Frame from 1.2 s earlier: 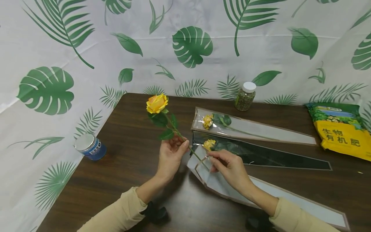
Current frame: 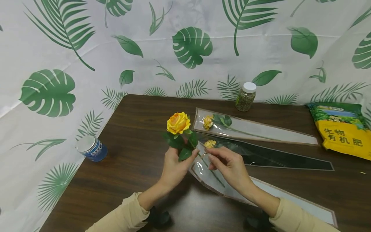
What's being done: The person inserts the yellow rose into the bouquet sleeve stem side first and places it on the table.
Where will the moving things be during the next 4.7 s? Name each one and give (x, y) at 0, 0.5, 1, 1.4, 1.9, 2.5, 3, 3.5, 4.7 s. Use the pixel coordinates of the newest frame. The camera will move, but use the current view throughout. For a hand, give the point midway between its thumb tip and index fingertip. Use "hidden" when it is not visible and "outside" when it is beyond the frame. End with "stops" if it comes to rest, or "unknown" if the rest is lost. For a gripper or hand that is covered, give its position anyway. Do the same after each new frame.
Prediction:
yellow rose with leafy stem: (184, 139) (184, 146) (190, 150) (195, 155) (203, 162) (211, 165) (212, 167) (214, 169) (224, 173)
white translucent bouquet sleeve: (257, 191) (258, 188) (260, 190) (260, 183) (260, 175) (261, 172) (261, 173) (262, 176) (258, 180)
left hand: (196, 147) (189, 142) (190, 143) (193, 147) (193, 150) (198, 160) (200, 159) (205, 166) (203, 168)
right hand: (209, 155) (211, 152) (210, 153) (211, 151) (211, 152) (209, 153) (209, 154) (208, 153) (239, 175)

